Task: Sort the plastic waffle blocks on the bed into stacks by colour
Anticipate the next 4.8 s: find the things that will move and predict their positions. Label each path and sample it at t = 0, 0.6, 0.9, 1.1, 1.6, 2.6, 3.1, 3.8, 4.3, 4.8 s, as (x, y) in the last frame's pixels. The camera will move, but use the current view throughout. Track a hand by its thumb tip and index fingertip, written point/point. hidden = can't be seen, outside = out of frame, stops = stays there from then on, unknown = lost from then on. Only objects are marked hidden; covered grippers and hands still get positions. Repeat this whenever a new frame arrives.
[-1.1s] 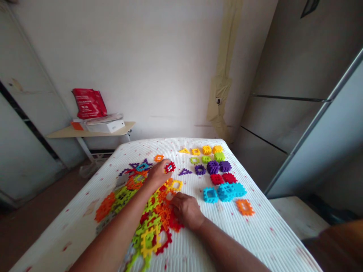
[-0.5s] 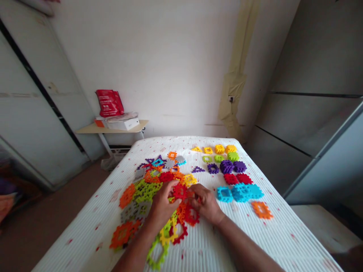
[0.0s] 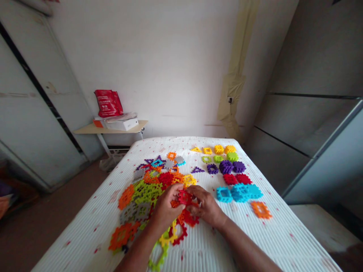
small red waffle block: (184, 197) (184, 203) (187, 205) (190, 200) (228, 174) (228, 176) stops
yellow square waffle block: (188, 180) (188, 180) (188, 180) (188, 180) (188, 180) (188, 180) (190, 180) (178, 189) (186, 202) (188, 198)
left hand: (181, 205)/(183, 186) (180, 198)/(177, 184) (182, 201)/(180, 186) (181, 199)/(178, 184) (175, 193)/(174, 186) (178, 190)/(182, 188) (186, 183)/(190, 180) (177, 195)/(178, 187) (181, 202)/(183, 201) (179, 201)/(181, 202)
right hand: (187, 207)/(185, 194) (189, 210)/(181, 195) (186, 214)/(182, 193) (193, 206)/(187, 188) (234, 181)/(229, 174) (222, 182)/(218, 177) (201, 201)/(201, 205) (200, 196)/(196, 195) (192, 203)/(188, 200) (194, 201)/(191, 196)

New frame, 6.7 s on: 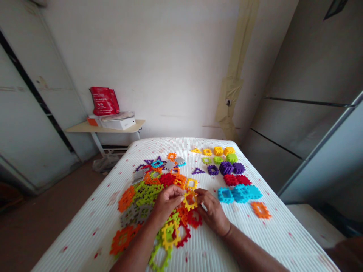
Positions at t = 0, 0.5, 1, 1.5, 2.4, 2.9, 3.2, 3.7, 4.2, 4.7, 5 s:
yellow square waffle block: (191, 200) (189, 202) (189, 206) (191, 197) hidden hidden (207, 151) stops
left hand: (183, 198)/(182, 196) (182, 198)/(179, 196) (184, 201)/(182, 196) (183, 195)/(181, 190) (174, 189)/(174, 189) (174, 189)/(174, 189) (174, 190)/(175, 189) (180, 198)/(186, 191) (183, 185)/(187, 183) (189, 185)/(191, 180) (187, 182)/(191, 179)
right hand: (200, 202)/(198, 206) (192, 216)/(190, 199) (190, 214)/(186, 195) (193, 203)/(186, 186) unknown

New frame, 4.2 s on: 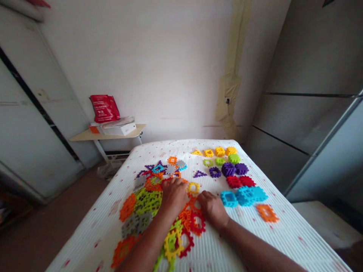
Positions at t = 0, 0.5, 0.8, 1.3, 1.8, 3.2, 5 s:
yellow square waffle block: (193, 188) (193, 188) (194, 188) (179, 197) (178, 196) (183, 205) hidden
left hand: (184, 190)/(188, 188) (191, 189)/(193, 184) (188, 186)/(193, 183) (174, 198)/(177, 192) (173, 198)/(175, 193) (182, 205)/(177, 184) (169, 194)/(167, 188)
right hand: (203, 201)/(200, 204) (203, 200)/(200, 203) (203, 200)/(200, 202) (203, 200)/(200, 203) (203, 200)/(201, 203) (189, 218)/(185, 198) unknown

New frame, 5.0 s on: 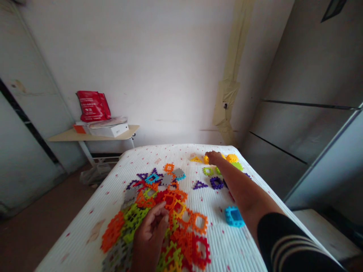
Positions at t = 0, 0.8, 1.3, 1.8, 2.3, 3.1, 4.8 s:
yellow square waffle block: (179, 209) hidden hidden hidden hidden (183, 227) (172, 207)
left hand: (167, 216)/(164, 206) (173, 223)/(180, 211) (173, 227)/(177, 220) (173, 228)/(180, 221) (176, 226)/(180, 227) (175, 233)/(179, 235) (166, 215)/(170, 202)

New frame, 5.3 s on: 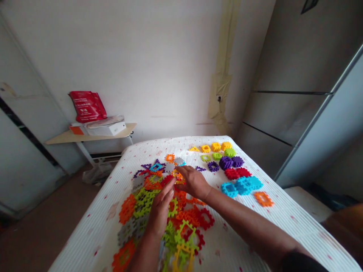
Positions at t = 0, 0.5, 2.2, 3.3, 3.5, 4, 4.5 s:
yellow square waffle block: (179, 177) (198, 147) (203, 148) stops
left hand: (172, 190)/(175, 179) (177, 192)/(176, 181) (175, 194)/(177, 187) (179, 197)/(184, 194) (181, 197)/(186, 195) (167, 193)/(170, 188) (121, 191)/(123, 186)
right hand: (178, 186)/(175, 170) (200, 154)/(195, 147) (205, 155)/(201, 147) unknown

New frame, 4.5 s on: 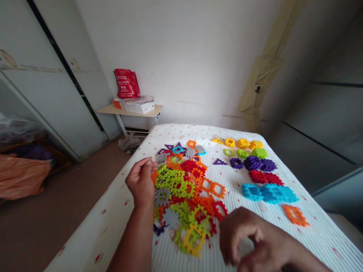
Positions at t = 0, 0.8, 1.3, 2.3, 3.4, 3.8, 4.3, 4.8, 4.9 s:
left hand: (150, 162)/(151, 158) (190, 176)/(192, 174) (200, 186)/(205, 184) (169, 168)/(170, 162) (168, 168)/(170, 163) (161, 165)/(162, 161) stops
right hand: (228, 251)/(227, 250) (220, 196)/(218, 186) (218, 196)/(218, 183) (222, 189)/(218, 186) (194, 172)/(192, 166) (194, 179)/(192, 176) (186, 193)/(187, 195) (194, 183)/(190, 188) (193, 182)/(189, 185)

